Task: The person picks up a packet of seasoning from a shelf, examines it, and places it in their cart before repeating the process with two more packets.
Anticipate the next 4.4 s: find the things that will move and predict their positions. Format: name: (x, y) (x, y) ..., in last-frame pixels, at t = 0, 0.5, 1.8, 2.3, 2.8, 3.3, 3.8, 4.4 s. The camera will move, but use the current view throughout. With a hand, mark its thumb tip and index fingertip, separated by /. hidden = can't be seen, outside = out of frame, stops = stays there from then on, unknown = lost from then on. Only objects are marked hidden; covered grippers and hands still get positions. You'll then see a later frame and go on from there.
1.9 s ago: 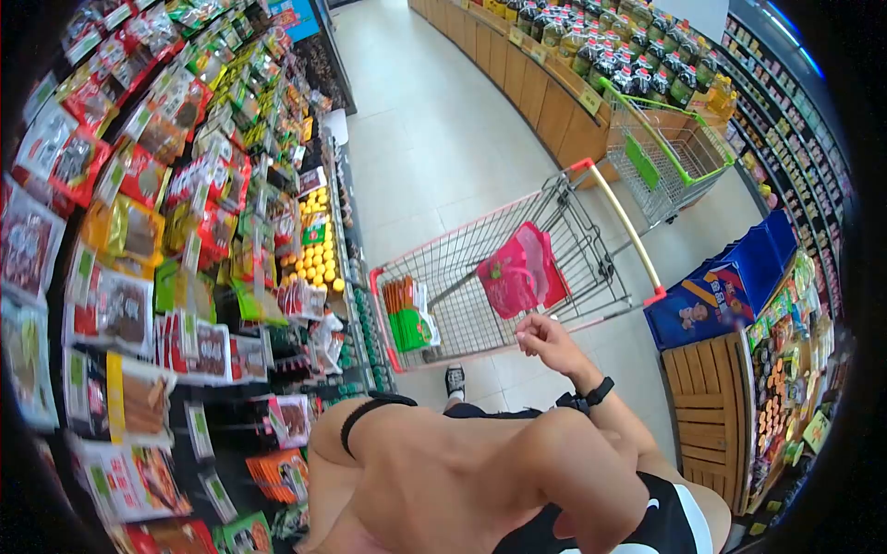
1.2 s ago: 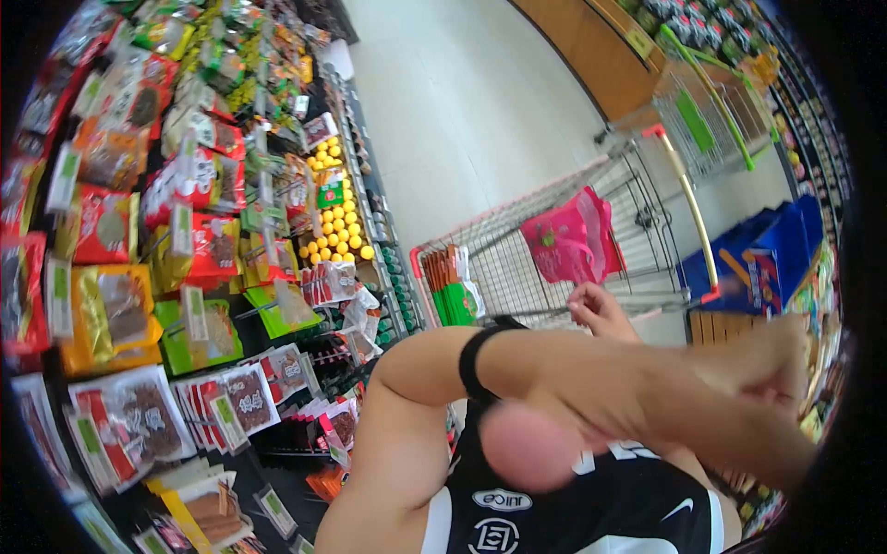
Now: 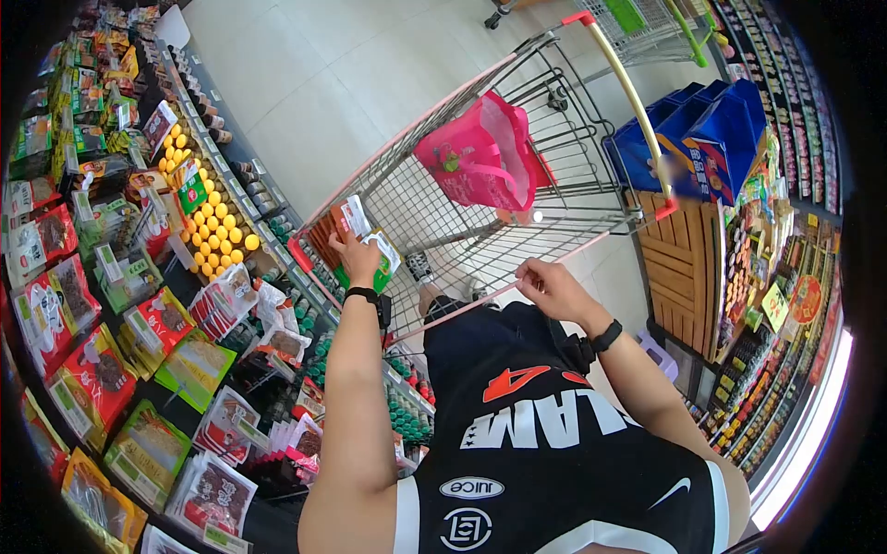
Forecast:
brown and white seasoning packet: (346, 220) (361, 215) (532, 483) (527, 528) (526, 544) outside outside outside
left hand: (370, 239)/(352, 230) (382, 223)/(372, 221) (559, 469)/(547, 467) (551, 514)/(542, 511) (544, 530)/(537, 528) outside outside outside
right hand: (520, 286)/(524, 282) (570, 263)/(570, 257) (552, 481)/(531, 483) (551, 517)/(538, 519) (540, 534)/(534, 533) outside outside outside

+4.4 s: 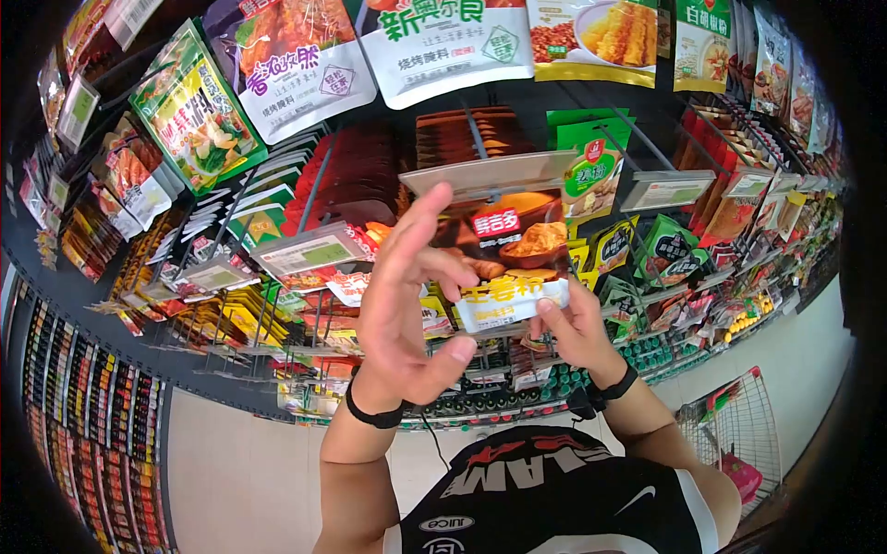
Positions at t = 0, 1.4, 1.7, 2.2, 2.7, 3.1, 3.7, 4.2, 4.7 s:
brown and white seasoning packet: (504, 260) (492, 252) (498, 232) (498, 232) (498, 232) hidden hidden hidden hidden
hinged price tag marked 2.90: (488, 176) (494, 214) (494, 214) (494, 214) (494, 214) hidden hidden hidden hidden
left hand: (472, 335)/(421, 207) (496, 463)/(509, 450) (533, 493)/(546, 482) (648, 550)/(644, 537) outside unknown
right hand: (541, 302)/(529, 278) (528, 279)/(523, 290) (532, 360)/(574, 300) (714, 483)/(733, 462) unknown

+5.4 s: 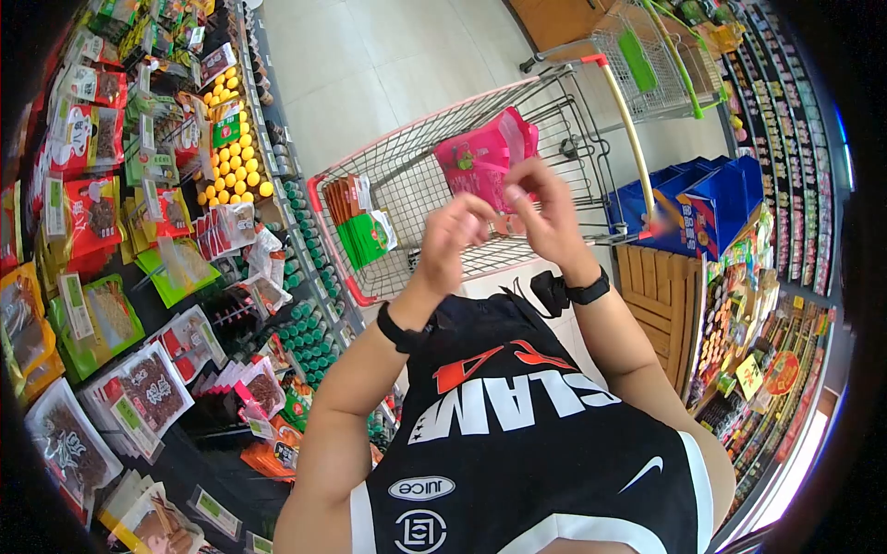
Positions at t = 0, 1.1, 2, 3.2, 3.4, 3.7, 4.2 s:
left hand: (471, 217)/(494, 224) (390, 162)/(405, 169) (423, 167)/(436, 170) (365, 211)/(358, 212) (384, 227)/(368, 222) (400, 242)/(371, 231) (397, 238)/(379, 234)
right hand: (506, 194)/(511, 185) (458, 285)/(463, 283) (462, 249)/(472, 261) (525, 243)/(531, 243) (533, 257)/(538, 259) (514, 266)/(519, 265) (505, 271)/(510, 270)

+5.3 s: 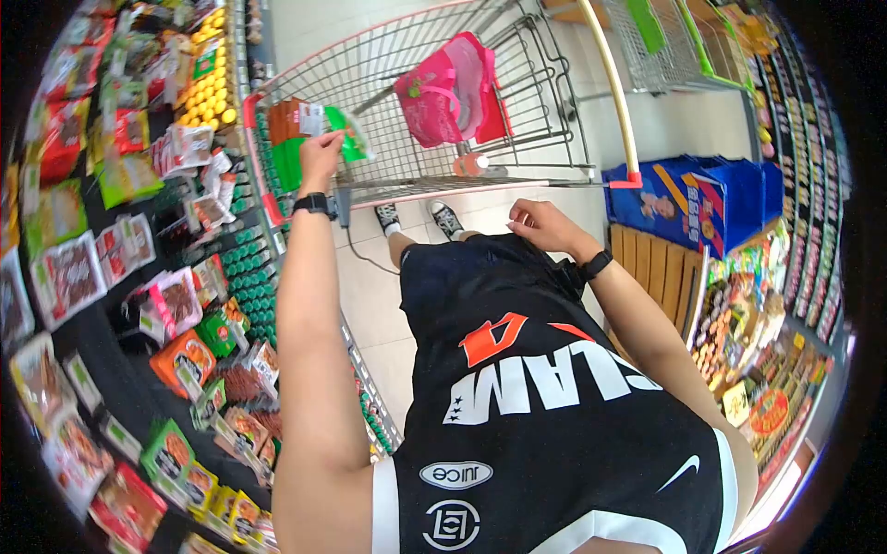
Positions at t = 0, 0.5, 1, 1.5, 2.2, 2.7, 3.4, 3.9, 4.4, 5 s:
green ginger powder packet: (341, 134) (355, 390) (378, 507) (400, 545) (354, 526) (295, 520) (316, 536) (268, 546) (229, 545) outside
left hand: (341, 136)/(341, 134) (373, 401)/(356, 393) (409, 502)/(406, 496) (428, 539)/(430, 541) (383, 524)/(377, 523) (334, 528)/(324, 533) (348, 541)/(348, 537) outside outside outside
right hand: (513, 230)/(515, 219) (366, 340)/(342, 347) (395, 504)/(393, 501) (440, 532)/(413, 533) (364, 525)/(362, 520) (340, 519)/(313, 514) (318, 531)/(316, 529) (269, 542)/(270, 542) (235, 547)/(234, 545) outside

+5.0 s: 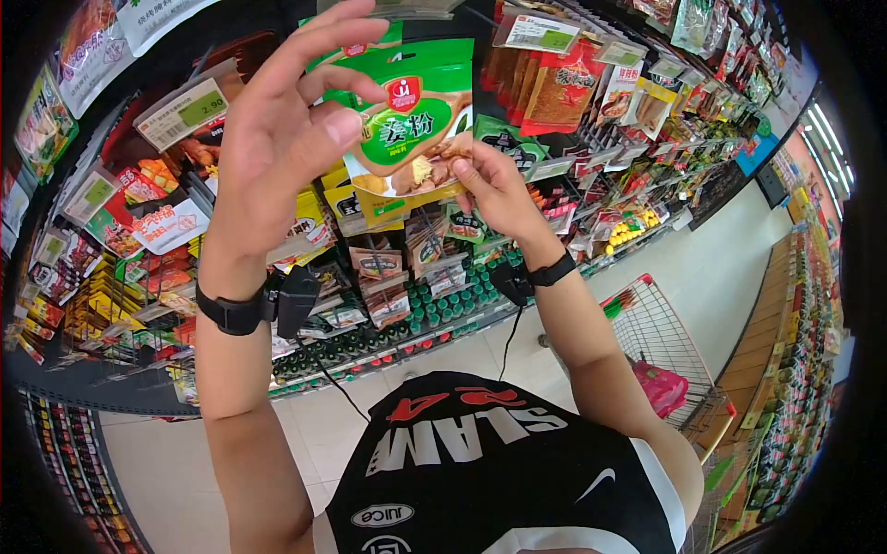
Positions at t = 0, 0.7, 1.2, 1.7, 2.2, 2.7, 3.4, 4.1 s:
green ginger powder packet: (406, 130) (384, 108) (379, 100) (367, 80) stops
hinged price tag marked 5.30: (402, 7) (400, 5) (393, 40) (393, 40) (393, 40) (393, 40) (393, 40) hidden
left hand: (356, 119)/(374, 26) (349, 153)/(363, 37) (368, 252)/(387, 194) (425, 373)/(443, 352) (436, 370)/(448, 359) (484, 367)/(495, 362) (626, 336)/(623, 338) (662, 324)/(659, 325)
right hand: (456, 158)/(437, 155) (430, 148)/(413, 142) (424, 143)/(413, 114) (402, 134)/(399, 96) (417, 159)/(413, 124) (513, 297)/(513, 295) (660, 342)/(659, 340) (697, 388)/(697, 390)

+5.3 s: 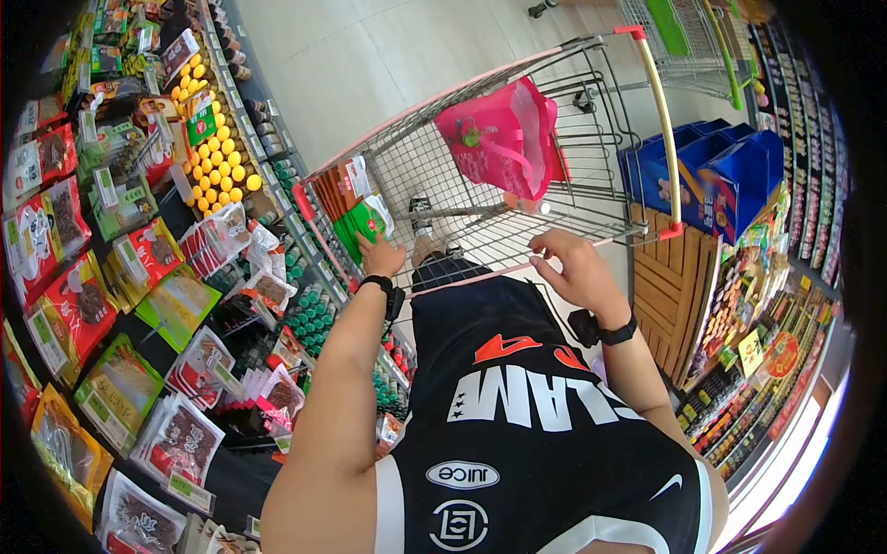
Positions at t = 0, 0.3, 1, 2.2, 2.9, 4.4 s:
green ginger powder packet: (363, 226) (363, 226) (366, 222) (508, 411) (492, 480) outside
left hand: (403, 249)/(373, 233) (415, 242)/(377, 226) (409, 213)/(395, 224) (555, 432)/(547, 423) (514, 470)/(508, 462) outside
right hand: (536, 260)/(538, 248) (539, 250)/(540, 237) (642, 257)/(641, 248) (546, 413)/(538, 407) (528, 494)/(527, 489) outside

